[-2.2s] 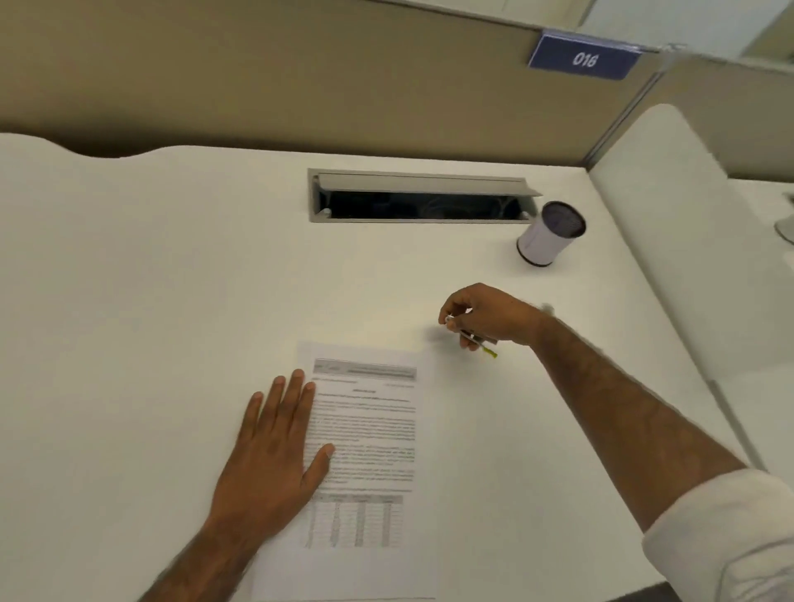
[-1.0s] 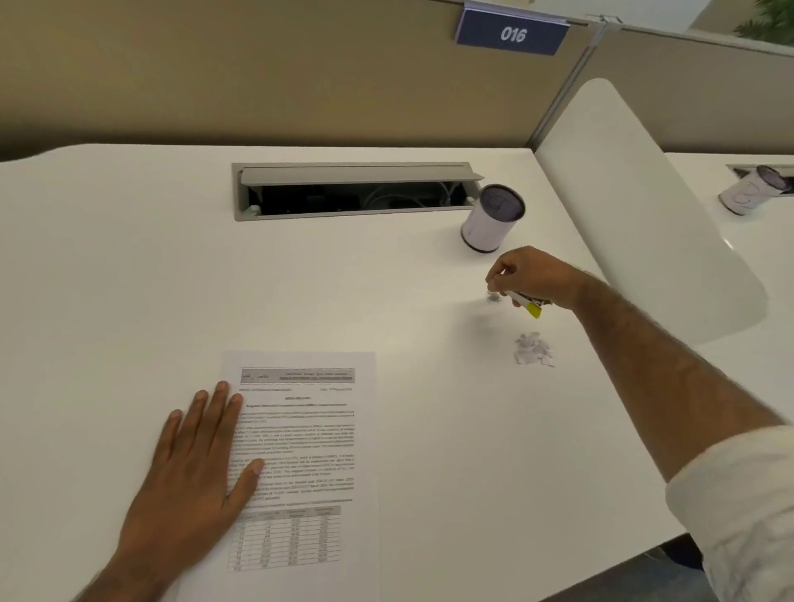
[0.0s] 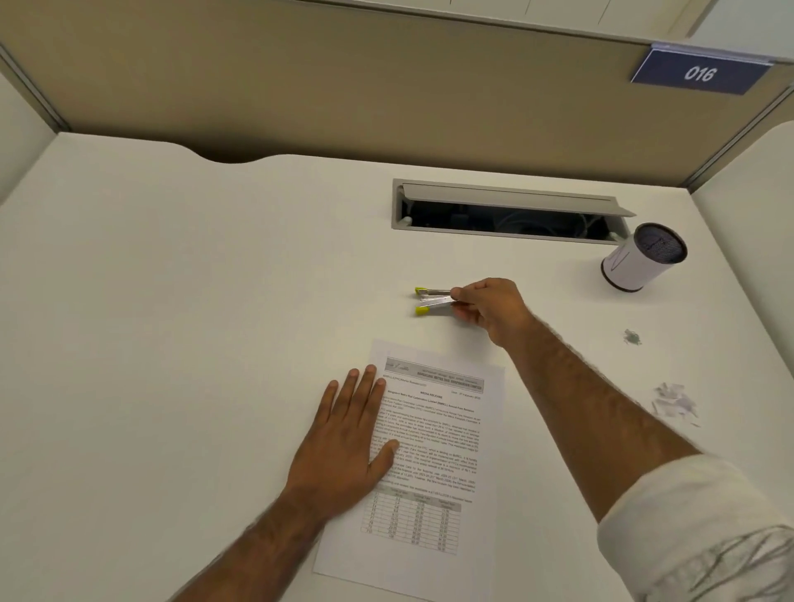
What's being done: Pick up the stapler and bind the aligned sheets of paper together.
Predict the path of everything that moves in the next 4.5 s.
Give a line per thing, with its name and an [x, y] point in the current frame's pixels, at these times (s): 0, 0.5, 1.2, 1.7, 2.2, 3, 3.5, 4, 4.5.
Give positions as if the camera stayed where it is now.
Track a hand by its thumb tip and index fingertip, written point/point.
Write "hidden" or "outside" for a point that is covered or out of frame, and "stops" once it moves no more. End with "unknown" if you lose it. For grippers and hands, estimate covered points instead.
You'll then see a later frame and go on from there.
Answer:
stack of printed paper sheets: [419, 453] [419, 453] [420, 458] [423, 451] [445, 441] [418, 356] [426, 362] [433, 339] [428, 366]
left hand: [393, 437]/[378, 379] [392, 439]/[379, 381] [392, 440]/[378, 381] [392, 435]/[373, 379] [388, 414]/[364, 361] [352, 368]/[344, 345] [358, 374]/[348, 357] [353, 365]/[350, 346] [356, 370]/[350, 356]
right hand: [453, 297]/[459, 299] [478, 305]/[479, 309] [455, 365]/[474, 402] [512, 536]/[455, 514] [522, 523]/[530, 499] [511, 395]/[511, 363] [518, 398]/[516, 368] [536, 381]/[525, 357] [518, 391]/[509, 374]

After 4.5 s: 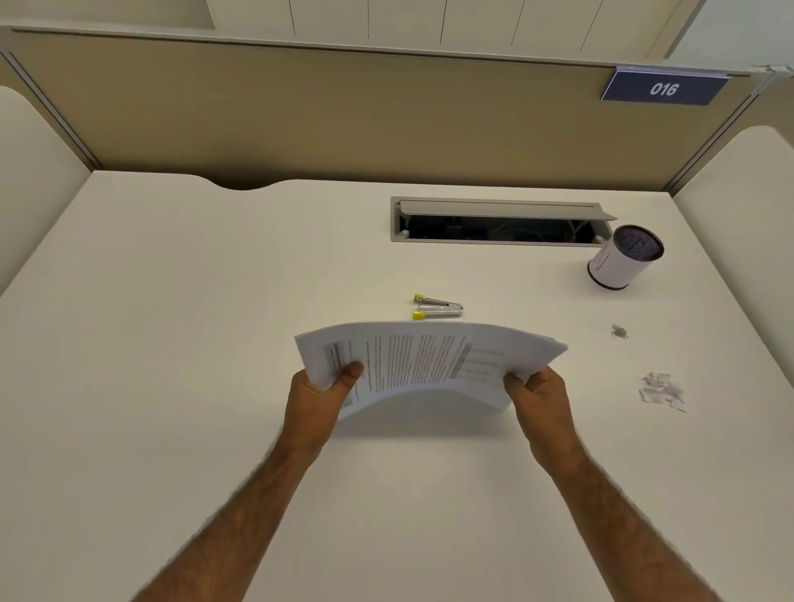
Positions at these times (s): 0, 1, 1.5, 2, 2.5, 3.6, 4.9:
silver stapler with yellow tips: [437, 308] [427, 308] [458, 378] [407, 443] [406, 435] [402, 439] [463, 272]
stack of printed paper sheets: [426, 360] [270, 349] [360, 296] [452, 276] [446, 275] [466, 291] [374, 378]
left hand: [359, 363]/[354, 351] [204, 358]/[211, 342] [291, 310]/[291, 296] [381, 282]/[380, 269] [380, 280]/[378, 267] [391, 294]/[389, 278] [316, 357]/[322, 355]
right hand: [507, 379]/[497, 362] [434, 324]/[428, 287] [450, 367]/[447, 360] [409, 395]/[375, 413] [415, 386]/[373, 393] [393, 393]/[374, 390] [472, 278]/[465, 266]

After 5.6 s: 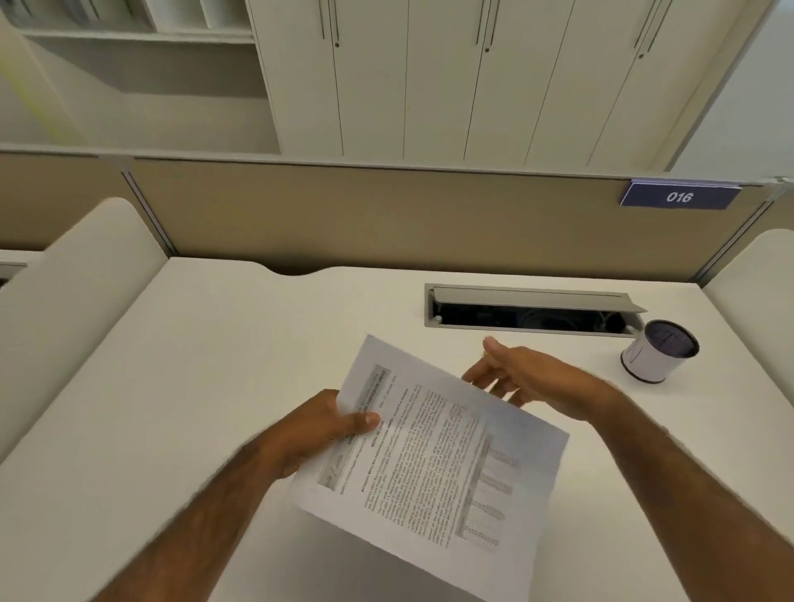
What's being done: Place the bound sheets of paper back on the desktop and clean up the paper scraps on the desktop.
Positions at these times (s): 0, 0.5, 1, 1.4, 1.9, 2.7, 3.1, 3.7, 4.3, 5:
stack of printed paper sheets: [428, 465] [479, 381] [481, 328] [483, 350] [495, 342] [479, 176] [454, 320] [465, 371] [479, 380] [393, 265]
left hand: [384, 416]/[386, 413] [351, 240]/[372, 254] [385, 293]/[403, 290] [361, 221]/[386, 218] [371, 171]/[377, 174] [541, 232]/[505, 210] [395, 249]/[414, 231] [362, 290]/[379, 250] [380, 287]/[398, 256] [397, 276]/[412, 257]
right hand: [476, 350]/[464, 384] [559, 368]/[541, 351] [570, 358]/[551, 329] [566, 358]/[553, 330] [582, 355]/[568, 321] [477, 374]/[491, 338] [644, 244]/[596, 258] [611, 191]/[614, 196] [640, 187]/[633, 202] [406, 456]/[421, 360]

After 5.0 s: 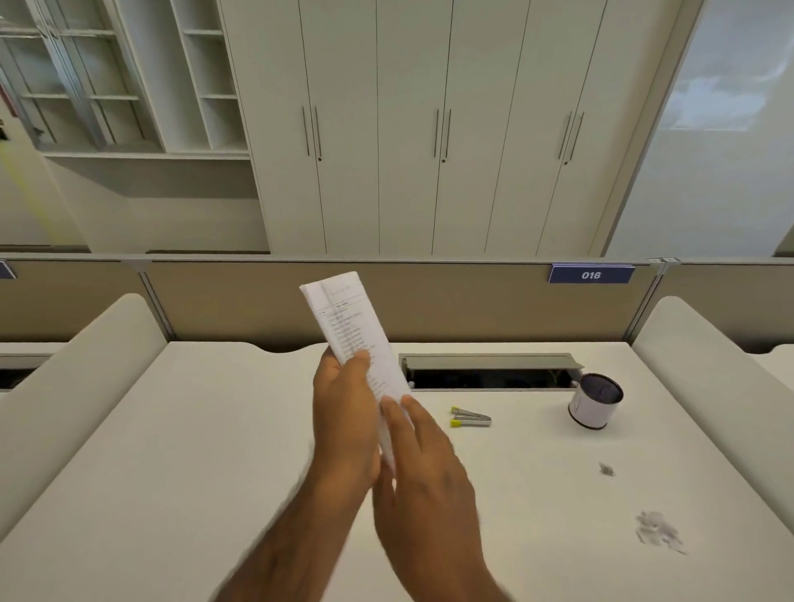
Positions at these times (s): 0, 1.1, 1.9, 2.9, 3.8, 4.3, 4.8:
stack of printed paper sheets: [360, 341] [407, 507] [353, 422] [344, 391] stops
left hand: [363, 348]/[371, 336] [373, 499]/[370, 483] [307, 446]/[302, 437] [304, 411]/[299, 399] [307, 412]/[298, 402] [299, 430]/[289, 406] [300, 440]/[285, 419]
right hand: [374, 473]/[380, 401] [446, 527]/[436, 495] [393, 459]/[388, 454] [378, 405]/[385, 395] [375, 406]/[385, 397] [370, 428]/[382, 411] [375, 439]/[392, 416]

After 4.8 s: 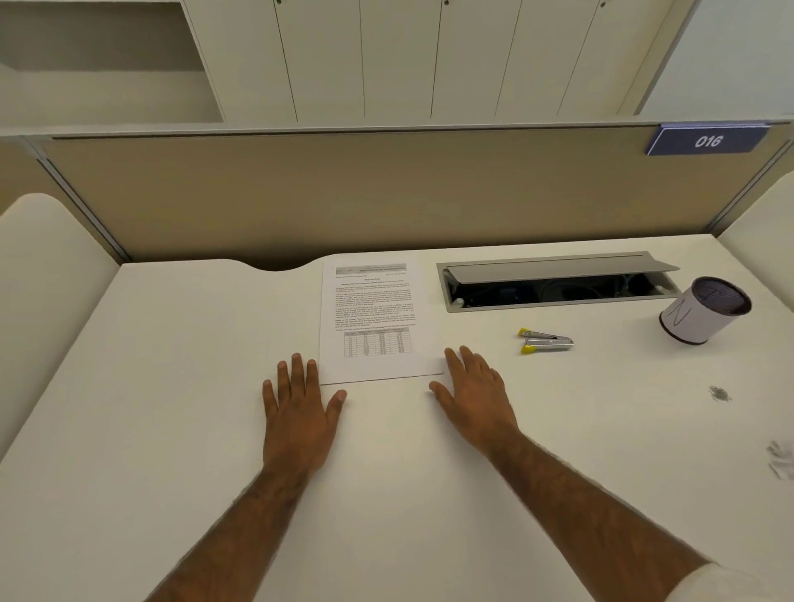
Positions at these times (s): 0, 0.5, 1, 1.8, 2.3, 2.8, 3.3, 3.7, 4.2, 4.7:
bunch of white paper scraps: [782, 459] [782, 459] [782, 459] [785, 457] [787, 455] [773, 325] [725, 286] hidden hidden hidden
left hand: [338, 392]/[308, 362] [587, 462]/[534, 408] [752, 494]/[696, 439] [686, 451]/[636, 401] [681, 449]/[636, 400] [678, 451]/[636, 403] stops
right hand: [437, 381]/[452, 349] [607, 494]/[604, 467] outside/[778, 510] [787, 477]/[776, 444] outside [788, 328]/outside [757, 289]/[739, 288] outside outside/[793, 442] [778, 473]/[760, 469]

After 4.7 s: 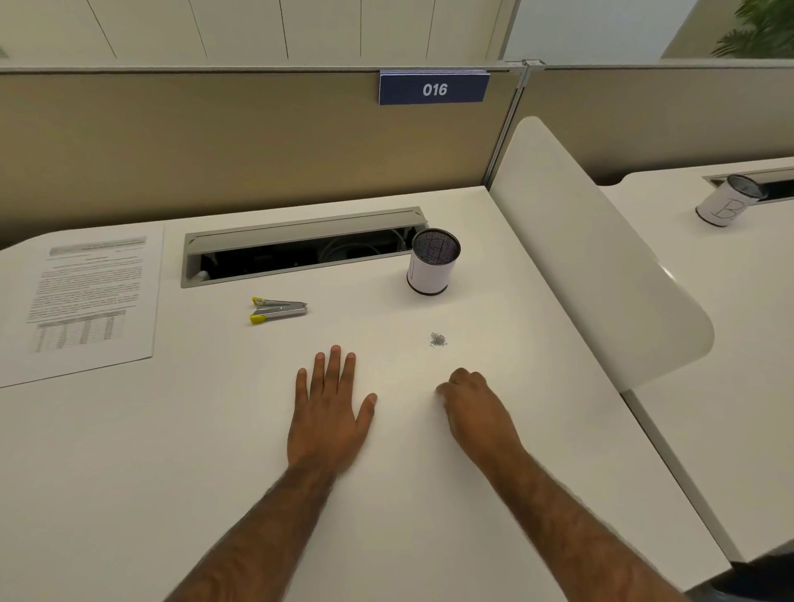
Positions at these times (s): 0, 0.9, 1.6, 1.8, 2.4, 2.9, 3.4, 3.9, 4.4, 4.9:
bunch of white paper scraps: [443, 395] [446, 229] hidden hidden hidden hidden hidden hidden hidden hidden
small clump of used staples: [437, 339] [437, 339] [437, 339] [437, 339] [434, 339] [437, 335] [452, 270] [435, 238] hidden hidden
right hand: [456, 403]/[447, 401] [455, 233]/[449, 231] [452, 232]/[447, 228] [452, 239]/[442, 237] [439, 342]/[436, 339] [451, 334]/[442, 339] [455, 271]/[453, 268] [445, 235]/[437, 239] [456, 227]/[440, 231] [422, 311]/[412, 314]

